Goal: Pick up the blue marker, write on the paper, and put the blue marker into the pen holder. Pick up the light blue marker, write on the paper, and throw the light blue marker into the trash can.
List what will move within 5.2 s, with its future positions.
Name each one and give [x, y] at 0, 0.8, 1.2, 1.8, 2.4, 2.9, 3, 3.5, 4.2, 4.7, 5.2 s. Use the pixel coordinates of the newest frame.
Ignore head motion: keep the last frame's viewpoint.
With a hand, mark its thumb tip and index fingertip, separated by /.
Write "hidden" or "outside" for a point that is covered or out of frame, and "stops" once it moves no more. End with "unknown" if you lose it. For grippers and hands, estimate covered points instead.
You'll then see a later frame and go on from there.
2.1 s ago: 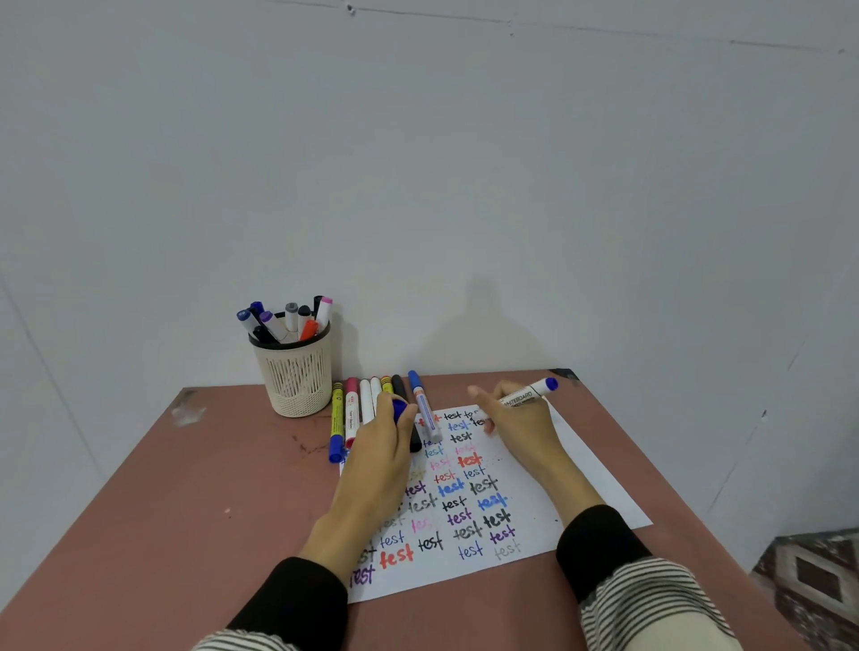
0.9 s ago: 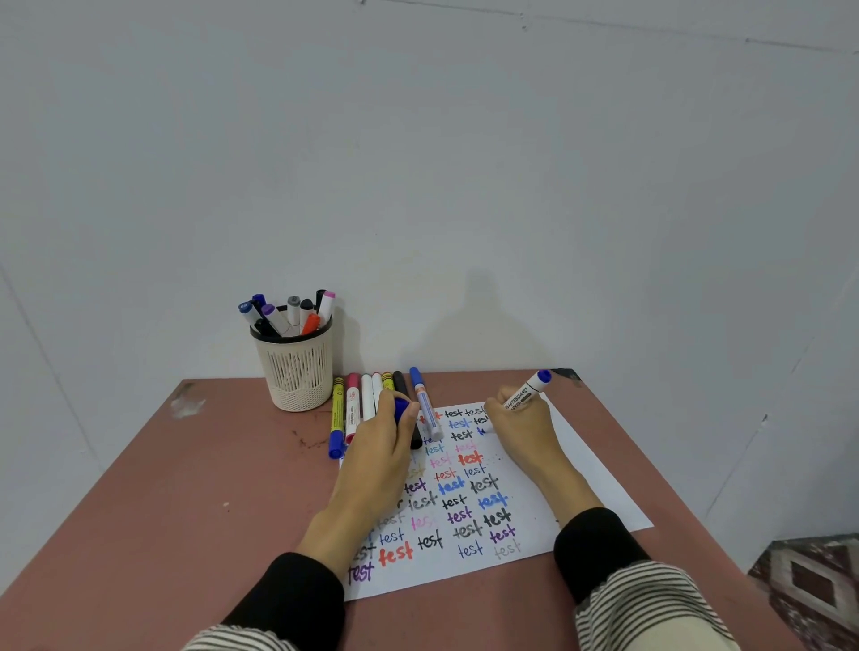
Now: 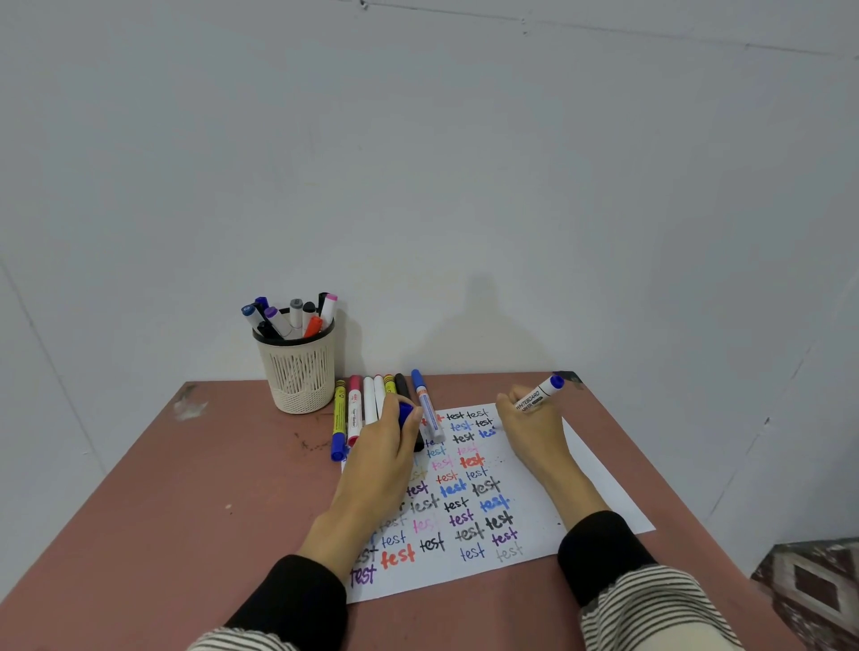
white marker with dark blue ends: [534, 397] [537, 395] [466, 379] [462, 386] [461, 391] [399, 365] [339, 348] [241, 290] [278, 314] stops
dark blue marker cap: [405, 412] [409, 404] [386, 389] [390, 396] [416, 405] [359, 370] [311, 351] [209, 268] [270, 301] stops
light blue marker cap: [417, 378] [417, 378] [417, 378] [417, 378] [417, 378] [417, 378] [417, 378] [417, 378] [417, 378] [419, 379] [402, 411]
left hand: [419, 408]/[418, 420] [422, 400]/[429, 401] [387, 390]/[394, 377] [394, 397]/[399, 383] [409, 400]/[420, 408] [374, 368]/[372, 361] [326, 354]/[324, 338] [206, 280]/[202, 240] [318, 374]/[327, 364] [347, 404]/[349, 399] [387, 420]/[393, 384]
right hand: [502, 401]/[525, 414] [491, 376]/[504, 395] [459, 373]/[461, 378] [458, 372]/[456, 389] [458, 377]/[448, 392] [485, 368]/[459, 381] [454, 389]/[439, 400] [401, 443]/[413, 400] [405, 443]/[413, 403] [425, 389]/[432, 401] [451, 417]/[436, 405]

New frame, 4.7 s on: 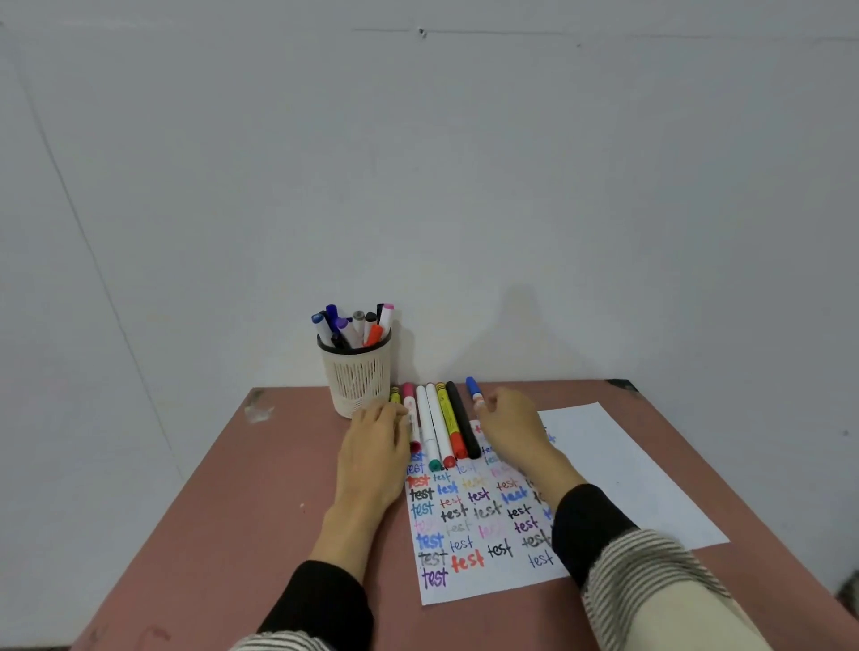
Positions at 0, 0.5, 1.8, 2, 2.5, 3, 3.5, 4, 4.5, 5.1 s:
light blue marker: [481, 407] [486, 420] [600, 415] [592, 419] [584, 413] [594, 404] [592, 405] [594, 405] [608, 407] [559, 405]
light blue marker cap: [472, 387] [460, 418] [413, 396] [416, 397] [416, 401] [420, 399] [423, 399] [426, 400] [432, 401] [458, 418]
left hand: [405, 411]/[406, 406] [444, 426]/[450, 392] [420, 402]/[422, 421] [421, 404]/[420, 421] [422, 408]/[422, 416] [425, 408]/[425, 404] [429, 406]/[427, 402] [432, 408]/[430, 407] [436, 407]/[435, 408] [452, 422]/[459, 400]
right hand: [479, 396]/[485, 408] [508, 424]/[493, 413] [558, 391]/[567, 419] [548, 397]/[544, 414] [545, 418]/[564, 441] [546, 404]/[574, 434] [556, 416]/[577, 433] [560, 420]/[579, 433] [556, 393]/[576, 420] [525, 404]/[506, 405]

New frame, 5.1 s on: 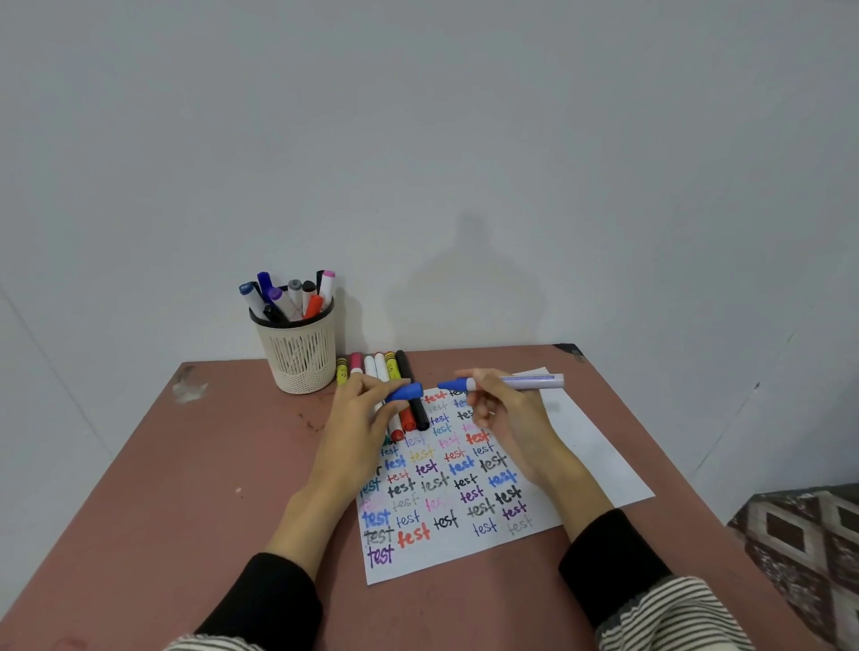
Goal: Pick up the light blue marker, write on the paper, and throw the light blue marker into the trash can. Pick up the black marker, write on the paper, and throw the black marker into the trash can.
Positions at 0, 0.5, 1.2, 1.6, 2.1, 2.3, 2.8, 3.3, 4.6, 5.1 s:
light blue marker: [503, 383] [475, 392] [468, 394] [655, 382] [832, 593] outside hidden hidden hidden hidden
light blue marker cap: [405, 392] [424, 402] [423, 407] [599, 388] [797, 603] outside hidden hidden hidden hidden
black marker: [412, 391] [412, 391] [412, 391] [412, 391] [412, 391] [412, 391] [412, 391] [412, 391] [412, 391] [456, 397]
black marker cap: hidden hidden hidden hidden hidden hidden hidden hidden [417, 431] [427, 397]
white paper with colorful writing: [487, 463] [487, 463] [487, 463] [487, 463] [487, 463] [487, 463] [491, 435] [457, 440] [477, 433] [478, 433]
left hand: [399, 396]/[406, 372] [419, 405]/[427, 397] [409, 405]/[413, 399] [524, 420]/[538, 412] [685, 473]/[660, 438] [687, 475]/[662, 439] [660, 450]/[653, 436] [469, 393]/[482, 378] [435, 423]/[407, 429] [440, 395]/[443, 388]
right hand: [472, 376]/[454, 377] [447, 384]/[467, 399] [487, 375]/[468, 386] [677, 361]/[658, 372] [837, 565]/[822, 585] [777, 650]/outside [784, 517]/[764, 497] [547, 426]/[536, 401] [496, 400]/[513, 373] [482, 410]/[483, 390]

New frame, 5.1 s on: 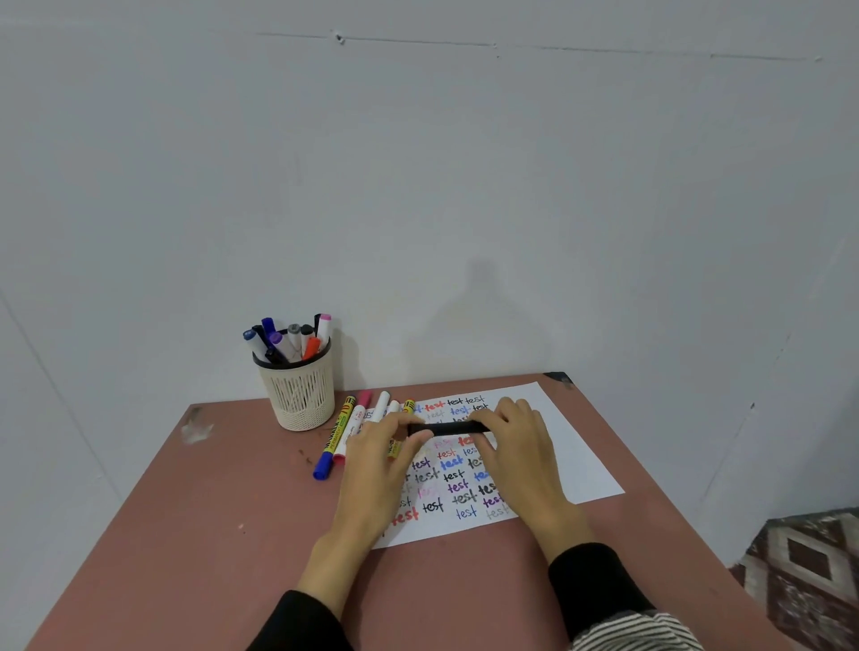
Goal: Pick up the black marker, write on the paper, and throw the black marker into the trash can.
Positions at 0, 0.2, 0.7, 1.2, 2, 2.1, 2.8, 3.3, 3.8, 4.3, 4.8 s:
black marker: [447, 428] [452, 427] [465, 419] [473, 426] [536, 410] [527, 412] [524, 415] [529, 413] [531, 413] [532, 412] [478, 407]
black marker cap: [419, 430] [425, 432] [432, 438] [432, 458] [400, 431] [394, 430] [397, 434] [399, 434] [398, 433] [397, 431] [382, 410]
left hand: [428, 427]/[432, 420] [431, 432]/[437, 414] [437, 439]/[438, 445] [459, 442]/[450, 465] [414, 420]/[424, 427] [410, 417]/[418, 421] [414, 417]/[420, 425] [415, 417]/[421, 426] [415, 419]/[422, 425] [413, 416]/[420, 420] [381, 408]/[375, 378]
right hand: [473, 440]/[472, 421] [480, 432]/[478, 411] [491, 388]/[481, 406] [494, 379]/[494, 405] [499, 405]/[496, 401] [495, 409]/[490, 410] [495, 420]/[492, 426] [499, 419]/[498, 429] [502, 416]/[501, 426] [506, 412]/[508, 415] [463, 400]/[460, 404]

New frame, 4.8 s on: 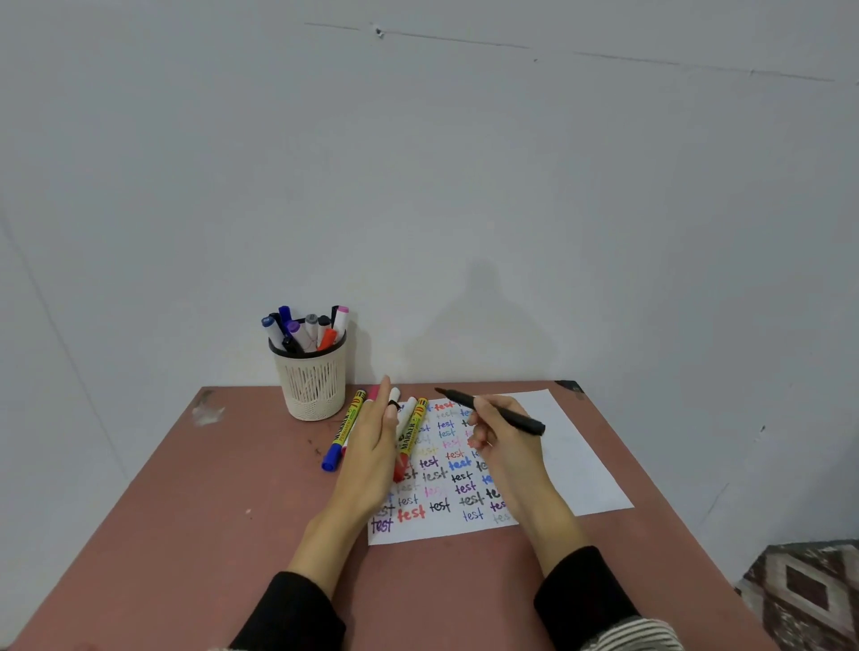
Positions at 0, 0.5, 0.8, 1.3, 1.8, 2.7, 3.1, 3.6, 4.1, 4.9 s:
black marker: [491, 411] [469, 410] [474, 410] [474, 411] [473, 410] [727, 476] outside outside hidden hidden
black marker cap: [393, 407] [411, 422] [418, 425] [421, 424] [431, 420] [679, 507] outside hidden hidden hidden
white paper with colorful writing: [486, 462] [486, 462] [486, 462] [486, 462] [486, 462] [486, 462] [486, 462] [486, 462] [507, 458] [468, 457]
left hand: [394, 405]/[389, 374] [420, 428]/[418, 415] [427, 431]/[428, 418] [431, 428]/[434, 414] [419, 410]/[426, 439] [586, 488]/[595, 479] [685, 531]/[648, 481] [686, 531]/[649, 483] [496, 450]/[498, 436] [407, 433]/[391, 424]
right hand: [476, 402]/[473, 406] [474, 397]/[463, 414] [478, 394]/[468, 418] [477, 394]/[467, 420] [471, 395]/[462, 419] [703, 436]/[700, 453] [805, 628]/[790, 623] outside [644, 428]/[623, 412] [493, 439]/[524, 413]

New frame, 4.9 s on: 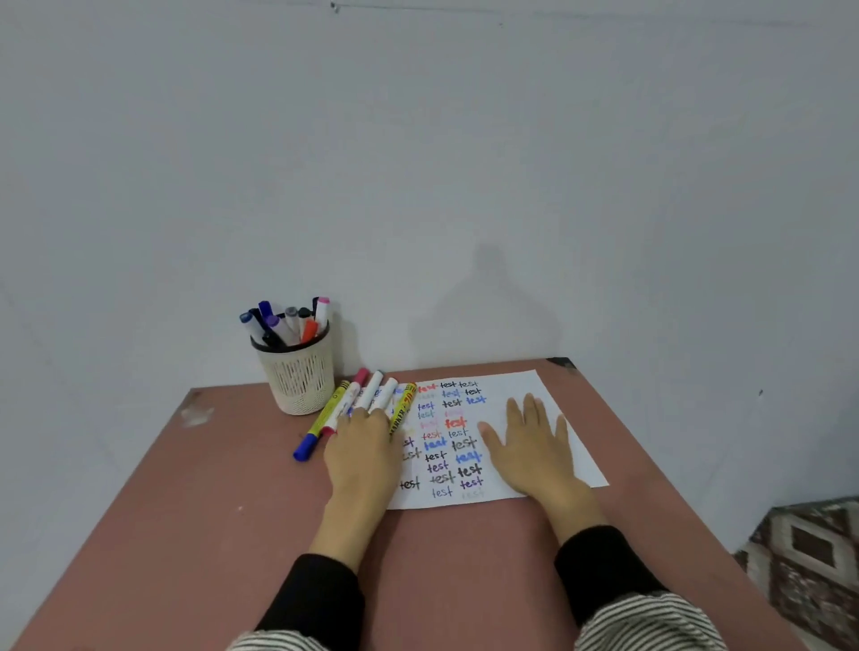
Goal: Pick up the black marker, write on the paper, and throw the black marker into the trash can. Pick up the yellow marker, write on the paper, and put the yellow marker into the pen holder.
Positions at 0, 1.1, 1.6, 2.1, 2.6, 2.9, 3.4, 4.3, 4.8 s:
yellow marker with red ends: [400, 412] [495, 427] [499, 418] [538, 397] [528, 396] [520, 393] [517, 394] [523, 393] [527, 392]
left hand: [398, 419]/[382, 412] [473, 441]/[461, 453] [485, 433]/[475, 442] [423, 423]/[421, 381] [424, 410]/[416, 384] [430, 414]/[422, 404] stops
right hand: [485, 420]/[515, 393] [514, 389]/[519, 419] [501, 370]/[485, 394] [502, 380]/[502, 389] [487, 384]/[494, 408] [490, 393]/[500, 406] [489, 400]/[502, 407] [500, 398]/[512, 404] [501, 395]/[512, 403]

